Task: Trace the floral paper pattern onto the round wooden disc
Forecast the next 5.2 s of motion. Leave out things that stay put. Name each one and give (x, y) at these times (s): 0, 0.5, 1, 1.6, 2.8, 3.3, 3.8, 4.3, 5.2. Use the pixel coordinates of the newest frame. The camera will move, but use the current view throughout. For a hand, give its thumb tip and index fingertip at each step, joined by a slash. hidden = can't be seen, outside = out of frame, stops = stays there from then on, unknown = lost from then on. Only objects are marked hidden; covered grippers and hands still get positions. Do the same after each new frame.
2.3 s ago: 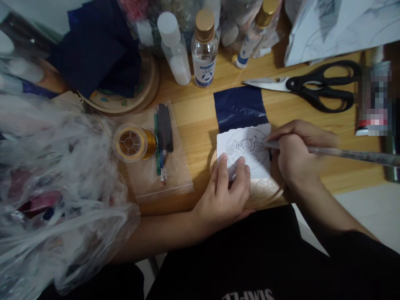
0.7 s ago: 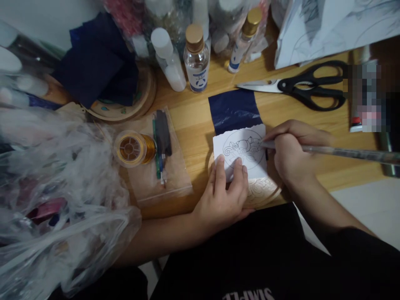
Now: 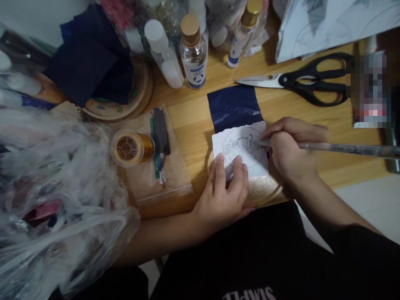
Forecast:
clear ballpoint pen: (330, 148) (329, 147) (326, 146) (327, 146) (326, 145) (325, 144) (325, 143) (327, 144) (369, 137)
right hand: (275, 135)/(259, 141) (279, 134)/(261, 139) (277, 135)/(261, 139) (280, 134)/(263, 139) (276, 136)/(259, 142) (276, 136)/(261, 143) (277, 136)/(262, 143) (277, 134)/(261, 140) (394, 76)/(306, 119)

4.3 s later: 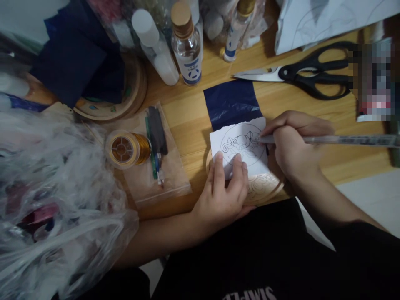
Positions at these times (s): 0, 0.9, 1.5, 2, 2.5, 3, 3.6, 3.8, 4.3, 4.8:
clear ballpoint pen: (330, 140) (375, 132) (327, 179) (313, 177) (318, 177) (329, 185) (323, 183) (325, 184) (327, 184) (336, 177)
right hand: (277, 130)/(260, 137) outside/(308, 114) (281, 149)/(284, 137) (275, 149)/(277, 138) (277, 151)/(282, 136) (281, 155)/(280, 143) (276, 154)/(277, 141) (278, 154)/(279, 140) (279, 153)/(281, 138) (285, 145)/(287, 133)

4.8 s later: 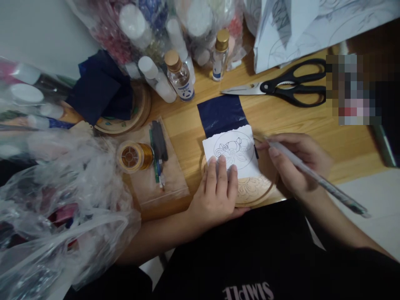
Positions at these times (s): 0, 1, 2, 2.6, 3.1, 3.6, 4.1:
clear ballpoint pen: (314, 176) (305, 149) (302, 149) (305, 148) (310, 149) stops
right hand: (269, 149)/(269, 138) (262, 135)/(249, 138) (260, 135)/(247, 137) (263, 135)/(249, 136) (263, 135)/(249, 138) (261, 134)/(248, 138) (266, 135)/(252, 137)

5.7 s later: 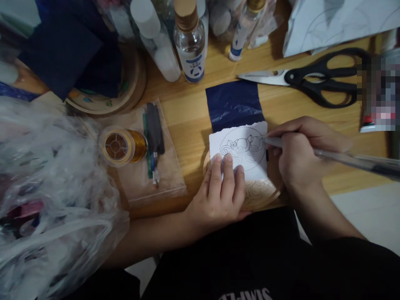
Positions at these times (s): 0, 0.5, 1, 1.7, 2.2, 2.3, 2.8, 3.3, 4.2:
clear ballpoint pen: (333, 156) (332, 156) (333, 155) (349, 163) (293, 214) (288, 210) (282, 211) (276, 210) (275, 209)
white floral pattern paper: (238, 152) (238, 152) (238, 152) (238, 152) (238, 152) (238, 152) (238, 152) (247, 157) (244, 153)
left hand: (253, 207)/(240, 168) (253, 208)/(241, 168) (254, 208)/(240, 167) (254, 210)/(239, 168) (258, 215)/(241, 170) (255, 203)/(241, 169) (213, 163)/(211, 139) (237, 188)/(235, 168) (241, 184)/(228, 164)
right hand: (282, 136)/(265, 135) (283, 137)/(266, 136) (286, 139)/(269, 138) (298, 130)/(280, 132) (264, 181)/(259, 172) (264, 180)/(256, 172) (265, 181)/(255, 172) (256, 178)/(249, 168) (255, 177)/(248, 166)

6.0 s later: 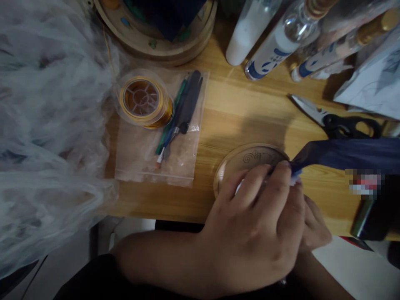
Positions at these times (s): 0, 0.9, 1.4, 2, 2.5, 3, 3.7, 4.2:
clear ballpoint pen: (279, 244) (278, 238) (282, 239) (282, 239) (298, 237) (378, 216) (363, 208) (364, 208)
white floral pattern paper: (294, 179) (259, 167) stops
dark blue carbon paper sheet: (341, 155) (278, 118) stops
left hand: (286, 211)/(296, 179) (249, 180)/(258, 170) (246, 182)/(264, 173) (251, 186)/(262, 175) stops
right hand: (273, 201)/(271, 181) (266, 196)/(271, 183) (268, 198)/(271, 183) (266, 197)/(272, 183) (278, 190)/(284, 177) (329, 160)/(302, 160) (302, 161)/(293, 162) (303, 164)/(291, 161)

